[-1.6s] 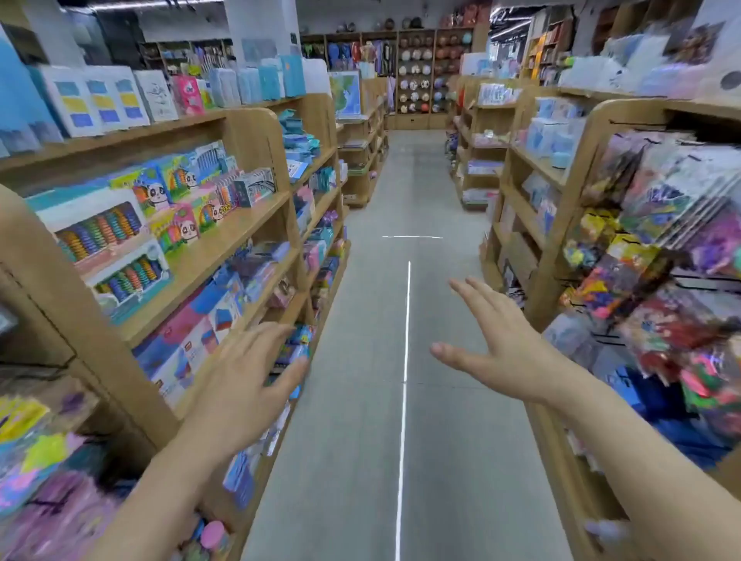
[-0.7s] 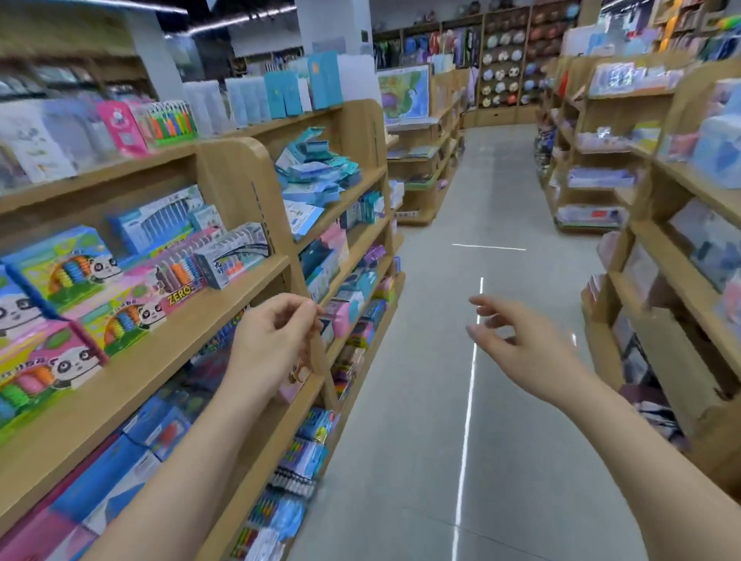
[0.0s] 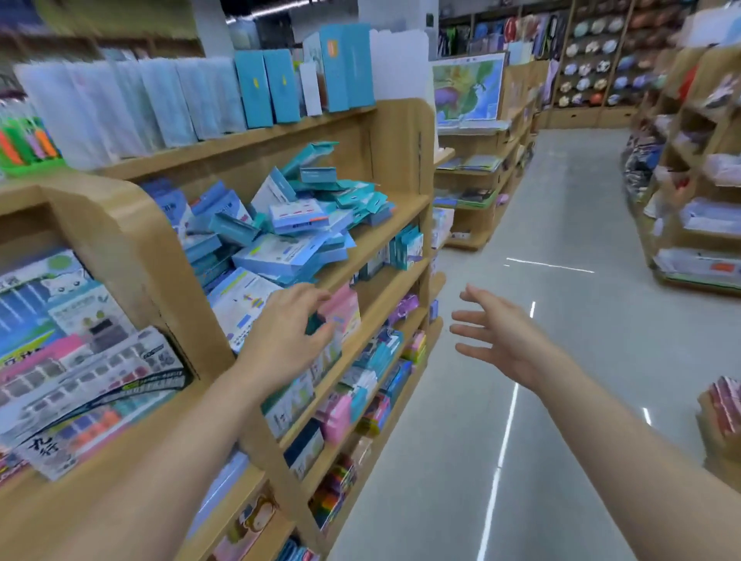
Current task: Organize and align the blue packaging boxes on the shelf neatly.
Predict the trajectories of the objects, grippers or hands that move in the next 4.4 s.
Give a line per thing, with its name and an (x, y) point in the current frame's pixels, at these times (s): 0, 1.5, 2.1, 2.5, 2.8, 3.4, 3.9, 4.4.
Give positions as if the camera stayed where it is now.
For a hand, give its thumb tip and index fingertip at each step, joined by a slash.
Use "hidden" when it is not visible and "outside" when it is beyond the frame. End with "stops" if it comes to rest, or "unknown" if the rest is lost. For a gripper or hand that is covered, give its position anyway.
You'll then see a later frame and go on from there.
teal geometry kit box with white front: (310, 156) (316, 127) (370, 131) (399, 138) (411, 156) (402, 172) (392, 159) (382, 140)
left hand: (332, 320)/(329, 294) (319, 128)/(316, 111) (351, 184)/(332, 167) (405, 140)/(395, 140) (416, 158)/(408, 154) (402, 174)/(393, 170) (384, 162)/(377, 153) (343, 167)/(327, 160)
right hand: (463, 284)/(453, 297) (334, 136)/(321, 116) (375, 135)/(373, 128) (401, 130)/(397, 130) (409, 142)/(402, 145) (411, 161)/(402, 148) (389, 144)/(388, 148) (380, 126)/(380, 137)

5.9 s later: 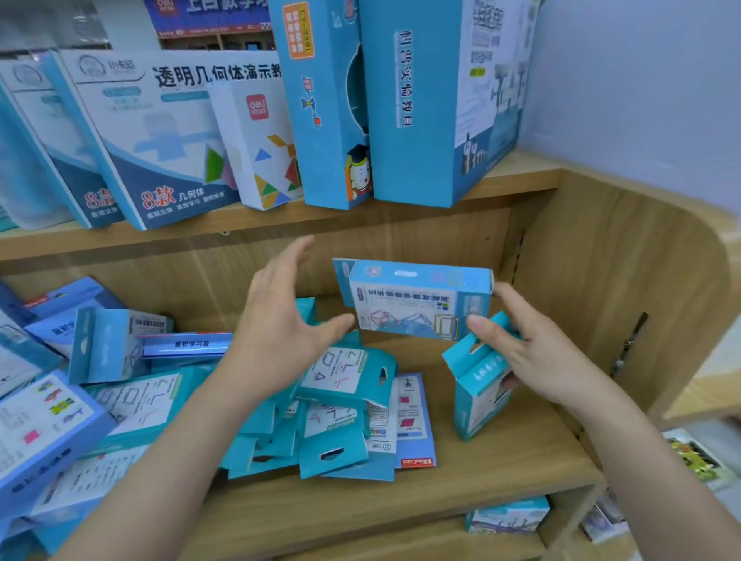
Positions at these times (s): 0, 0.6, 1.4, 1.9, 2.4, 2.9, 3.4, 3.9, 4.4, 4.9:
teal geometry kit box with white front: (484, 377) (515, 347) (480, 314) (475, 311) (484, 287) stops
small blue box with cube diagrams: (415, 300) (414, 315) (419, 308) (420, 299) (420, 299) (420, 299) (415, 306) (440, 298) (443, 296) (429, 292)
left hand: (352, 314)/(315, 233) (408, 312)/(395, 288) (408, 287)/(413, 251) (470, 293)/(460, 282) (472, 266)/(463, 256) (439, 266)/(447, 243) (401, 310)/(393, 272) (420, 299)/(417, 275) (422, 291)/(417, 268) (265, 365)/(244, 347)
right hand: (470, 317)/(462, 294) (521, 273)/(518, 288) (492, 251)/(492, 270) (506, 277)/(514, 261) (475, 311)/(491, 273) (477, 299)/(490, 263) (480, 302)/(487, 268) (454, 321)/(459, 285) (463, 325)/(453, 304) (366, 355)/(351, 338)

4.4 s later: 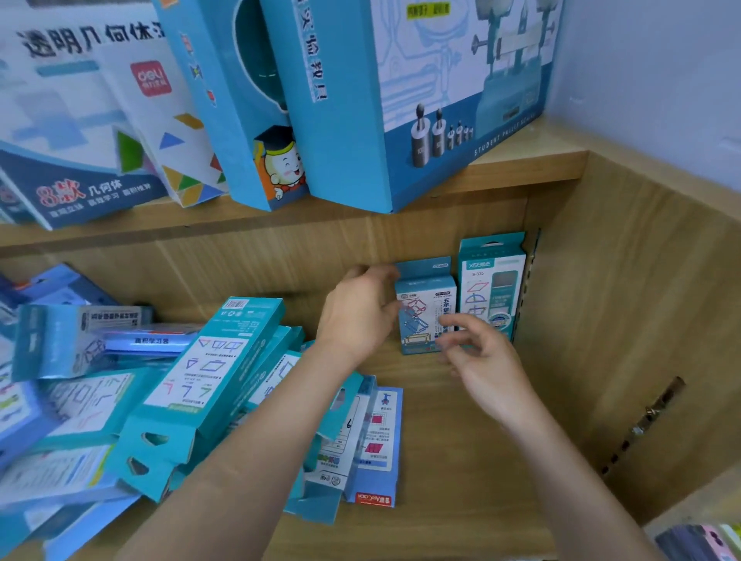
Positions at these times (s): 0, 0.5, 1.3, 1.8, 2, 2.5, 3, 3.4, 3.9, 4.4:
teal geometry kit box with white front: (203, 378) (203, 378) (117, 381) (46, 457) (4, 487) outside (26, 554) (243, 494) (413, 360) (499, 303)
left hand: (401, 300)/(398, 271) (182, 388)/(168, 363) (104, 427)/(106, 368) outside/(1, 343) outside outside (50, 415)/(51, 489) outside/(256, 470) (402, 336)/(390, 331) (475, 296)/(462, 273)
right hand: (447, 345)/(434, 319) (306, 382)/(284, 363) (167, 390)/(152, 358) (132, 353)/(98, 348) (89, 388)/(80, 377) (67, 386)/(53, 417) (113, 427)/(95, 454) (312, 381)/(274, 411) (446, 394)/(447, 359) (484, 357)/(508, 306)

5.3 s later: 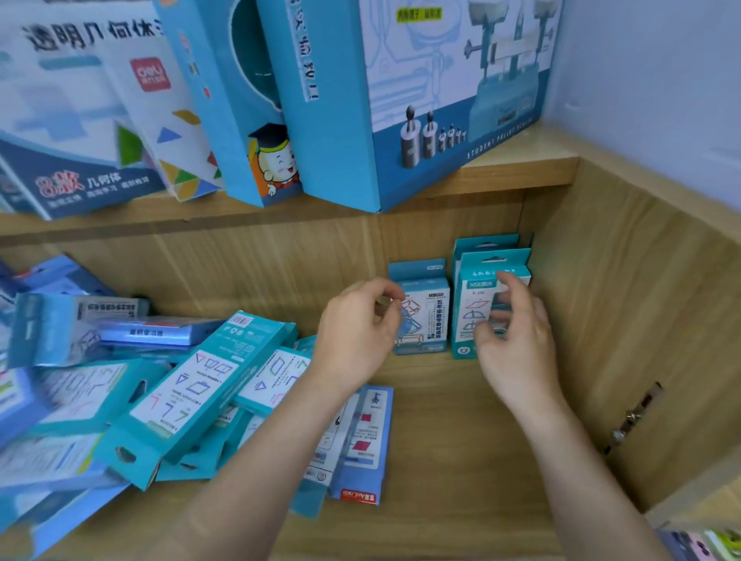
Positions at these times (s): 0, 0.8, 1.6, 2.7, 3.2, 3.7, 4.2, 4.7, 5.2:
teal geometry kit box with white front: (489, 303) (503, 467) (503, 467) (503, 467) (503, 421) (461, 336) (454, 339) (442, 347) (457, 362)
teal geometry kit box with white front: (191, 391) (229, 356) (298, 360) (511, 392) (513, 342) (524, 403) (481, 414) (446, 402) (447, 403)
left hand: (393, 301)/(403, 296) (230, 409)/(237, 377) (199, 409)/(249, 399) (418, 416)/(435, 417) (493, 473)/(492, 432) (429, 330)/(437, 341) (411, 298)/(417, 312) (405, 324)/(413, 341) (455, 406)/(430, 334)
right hand: (479, 317)/(499, 266) (412, 371)/(396, 360) (305, 435)/(304, 328) (569, 363)/(520, 375) (586, 348)/(537, 361) (646, 414)/(585, 416) (538, 393)/(505, 395) (484, 352)/(471, 369) (476, 350)/(473, 368)

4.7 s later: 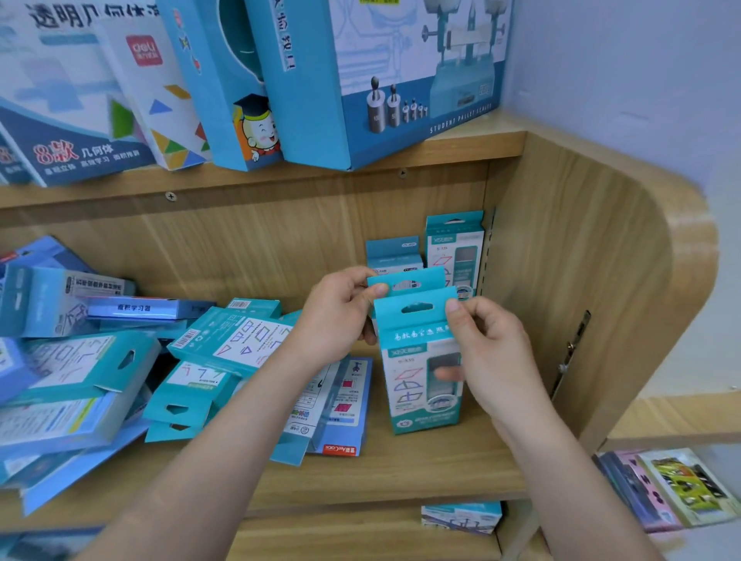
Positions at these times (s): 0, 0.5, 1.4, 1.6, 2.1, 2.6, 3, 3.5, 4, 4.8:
teal geometry kit box with white front: (408, 282) (417, 285) (458, 233) (464, 226) (460, 222) (459, 231) stops
teal geometry kit box with white front: (421, 361) (422, 363) (462, 295) (466, 284) (463, 274) (464, 283) (468, 289) (472, 297) (465, 296) (460, 298)
left hand: (381, 283)/(388, 297) (425, 350)/(403, 288) (456, 286)/(440, 239) (452, 279)/(445, 225) (449, 269)/(443, 218) (448, 244)/(436, 233) (429, 262)/(434, 233) (453, 284)/(451, 254) (442, 262)/(438, 259) (247, 364)/(255, 338)
right hand: (449, 300)/(439, 317) (443, 301)/(442, 319) (449, 322)/(483, 272) (446, 317)/(479, 260) (449, 300)/(467, 247) (459, 310)/(476, 257) (463, 310)/(484, 257) (463, 312)/(484, 252) (456, 323)/(471, 266) (333, 346)/(334, 312)

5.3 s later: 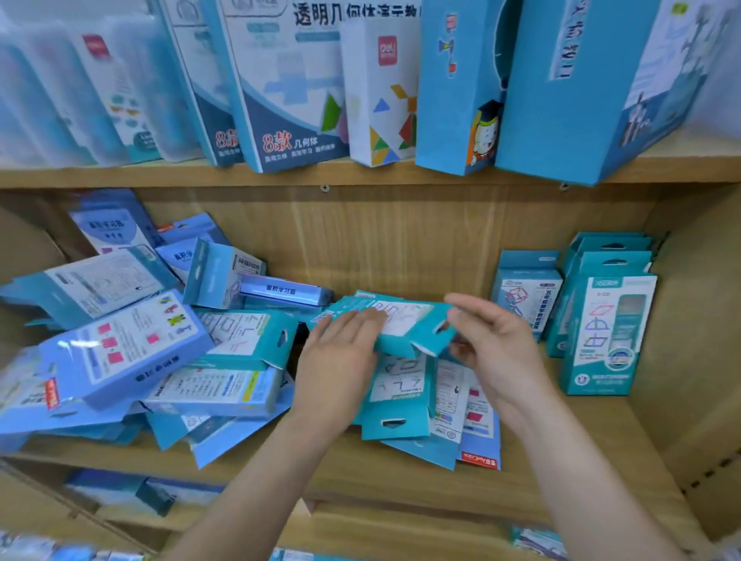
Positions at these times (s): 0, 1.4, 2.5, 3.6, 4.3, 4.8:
teal geometry kit box with white front: (388, 323) (259, 366) (530, 508) (631, 329) (638, 313) (643, 319)
left hand: (369, 357)/(381, 320) (149, 313)/(196, 320) (554, 480)/(544, 475) (590, 349)/(587, 291) (607, 321)/(584, 278) (619, 300)/(602, 292)
right hand: (448, 311)/(442, 294) (341, 387)/(329, 351) (555, 402)/(546, 434) (632, 362)/(657, 303) (638, 325)/(656, 264) (633, 325)/(652, 266)

